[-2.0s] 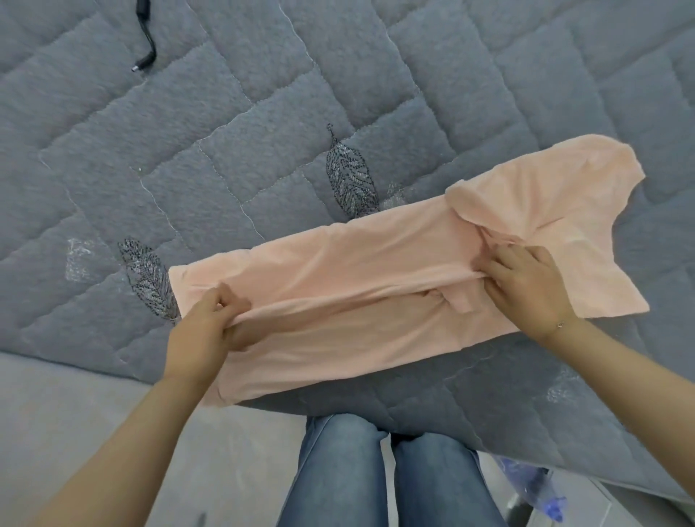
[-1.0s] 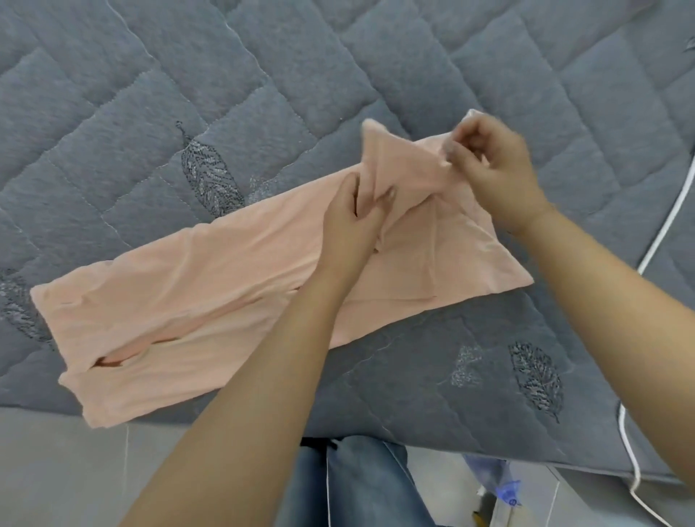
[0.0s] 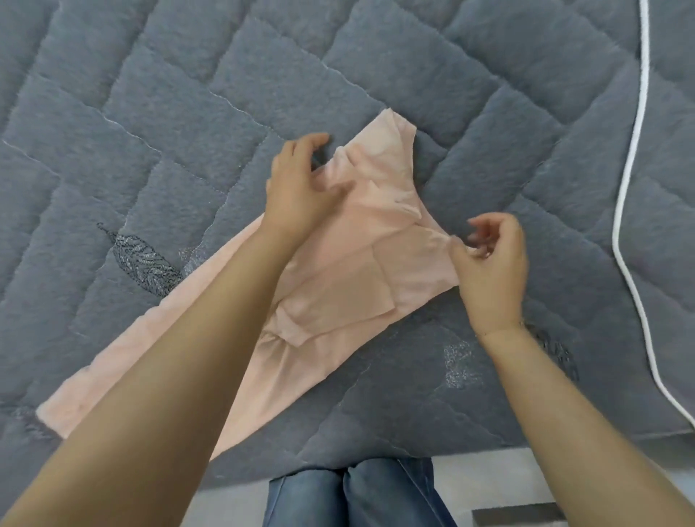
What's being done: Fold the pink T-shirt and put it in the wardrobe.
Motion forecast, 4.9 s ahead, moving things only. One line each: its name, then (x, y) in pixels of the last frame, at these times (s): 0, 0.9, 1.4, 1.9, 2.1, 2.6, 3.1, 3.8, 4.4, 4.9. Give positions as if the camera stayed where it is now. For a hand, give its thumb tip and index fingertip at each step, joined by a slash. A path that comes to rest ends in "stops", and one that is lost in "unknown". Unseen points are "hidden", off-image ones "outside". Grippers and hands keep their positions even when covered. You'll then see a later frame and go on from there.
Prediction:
pink T-shirt with cartoon print: (299, 288) (201, 405) (116, 427) (120, 426) (106, 443) (113, 443) (120, 429) outside hidden hidden
left hand: (349, 184)/(330, 143) (247, 236)/(258, 211) (11, 426)/outside (28, 468)/(17, 451) (86, 493)/(82, 503) (119, 505)/(111, 505) (136, 495)/(148, 501) outside unknown
right hand: (452, 242)/(467, 227) (348, 377)/(354, 372) outside/(97, 524) (135, 501)/(111, 493) (84, 432)/(77, 426) (32, 412)/(35, 404) (56, 421)/(75, 389) outside unknown

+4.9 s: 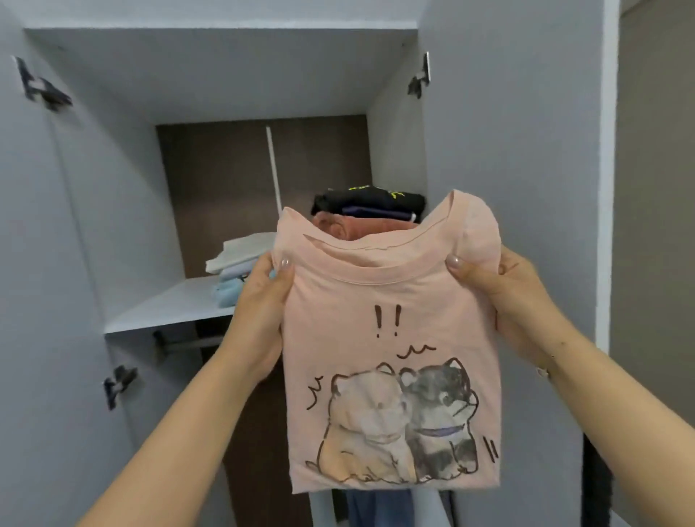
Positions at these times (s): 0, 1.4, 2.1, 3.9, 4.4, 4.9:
pink T-shirt with cartoon print: (391, 348) (264, 248) (259, 234) hidden hidden (173, 265)
folded white and lavender clothes stack: (241, 256) (241, 256) (241, 256) hidden hidden (176, 283)
left hand: (294, 254)/(302, 245) (229, 233)/(233, 230) (230, 242)/(230, 233) unknown
right hand: (449, 260)/(443, 247) (278, 224)/(281, 231) (298, 227)/(302, 221) unknown

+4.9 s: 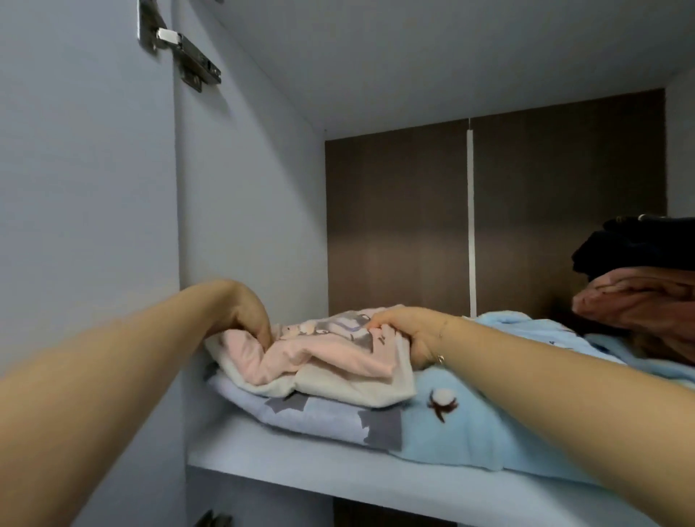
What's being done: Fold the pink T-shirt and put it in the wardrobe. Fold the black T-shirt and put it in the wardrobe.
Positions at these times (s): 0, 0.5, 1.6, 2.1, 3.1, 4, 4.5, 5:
pink T-shirt with cartoon print: (320, 348) (327, 384) outside hidden hidden hidden hidden hidden
folded white and lavender clothes stack: (320, 402) (305, 449) (305, 449) hidden hidden hidden hidden hidden
left hand: (260, 362)/(256, 373) (373, 364)/(362, 344) unknown
right hand: (364, 336)/(363, 338) (410, 359)/(414, 343) unknown

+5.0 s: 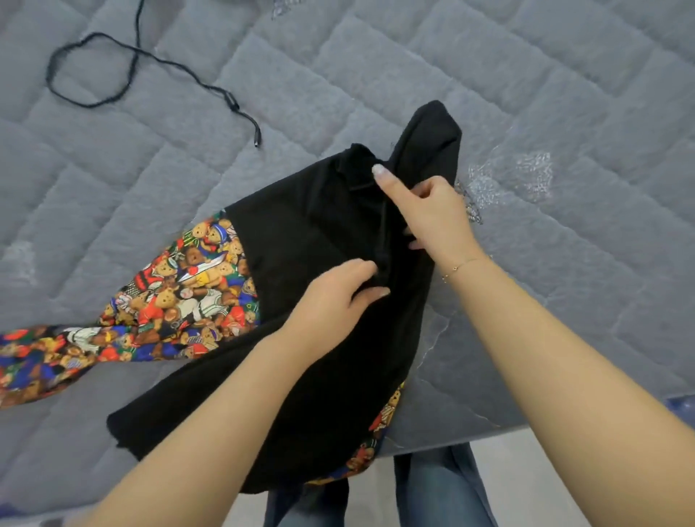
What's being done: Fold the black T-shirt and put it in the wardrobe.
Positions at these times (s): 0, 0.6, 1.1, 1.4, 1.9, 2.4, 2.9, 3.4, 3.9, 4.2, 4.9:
black sweatshirt with teddy bear print: (309, 315) (384, 324) (641, 206) (654, 206) outside (691, 240) (628, 258) (559, 242) (549, 254) (573, 238) (625, 309)
left hand: (385, 287)/(376, 287) (376, 181)/(366, 187) outside outside (496, 230)/(478, 241) (512, 243)/(512, 254) (441, 281)/(441, 277) (357, 181)/(342, 182) (377, 305)/(340, 293) (453, 365)/(412, 351) (574, 509)/(556, 488)
right hand: (377, 170)/(403, 196) (538, 278)/(527, 275) outside outside (587, 245)/(573, 271) (642, 378)/(681, 399) (515, 396)/(488, 411) (398, 383)/(397, 383) (481, 421)/(470, 407) (628, 359)/(637, 368) outside

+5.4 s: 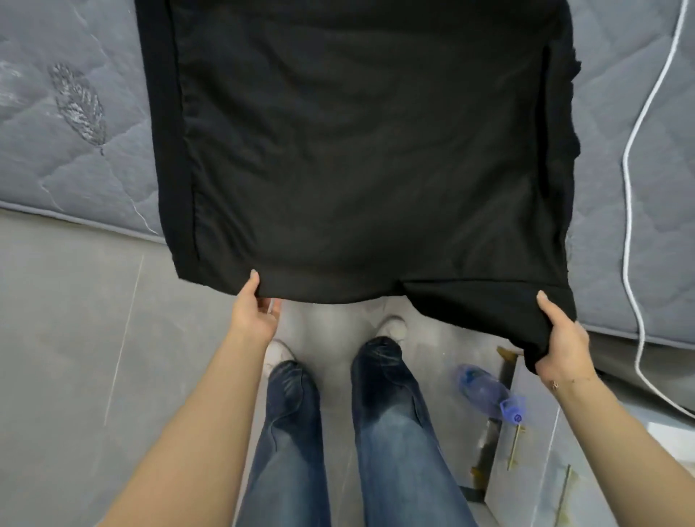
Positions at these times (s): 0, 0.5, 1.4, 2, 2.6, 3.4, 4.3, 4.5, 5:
black sweatshirt with teddy bear print: (369, 136) (375, 61) (356, 84) (373, 29) (347, 56) (349, 48) (361, 56) (365, 79) (367, 66)
left hand: (262, 267)/(265, 267) (220, 102)/(182, 128) (447, 249)/(425, 240) (272, 36)/(253, 55) (201, 120)/(177, 141) (165, 124)/(153, 134) (280, 1)/outside outside (260, 13)/outside
right hand: (531, 293)/(529, 292) (565, 78)/(547, 81) (480, 159)/(471, 162) (401, 111)/(390, 110) (451, 150)/(443, 151) (389, 61)/(398, 65) (419, 23)/(405, 13) outside outside

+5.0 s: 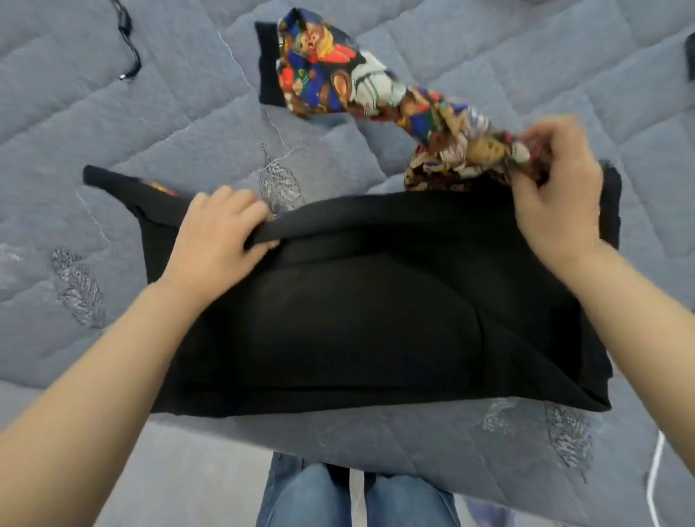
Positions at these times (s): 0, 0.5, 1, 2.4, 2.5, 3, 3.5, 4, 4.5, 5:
black sweatshirt with teddy bear print: (380, 293) (370, 313) (368, 318) (383, 326) (384, 334) (374, 321) (384, 319) (379, 314) (370, 321) (376, 316)
left hand: (266, 241)/(256, 225) (282, 312)/(272, 271) (348, 286)/(366, 269) (290, 358)/(280, 341) (281, 400)/(259, 382) (237, 280)/(190, 251) (160, 268)/(152, 272) (255, 312)/(272, 323) (292, 335)/(282, 344) (460, 309)/(459, 273)
right hand: (522, 159)/(525, 139) (455, 364)/(465, 332) (472, 361)/(467, 334) (484, 346)/(474, 351) (500, 343)/(482, 345) (451, 259)/(458, 233) (410, 346)/(393, 303) (520, 327)/(538, 317) (531, 315)/(553, 304) (501, 276)/(515, 236)

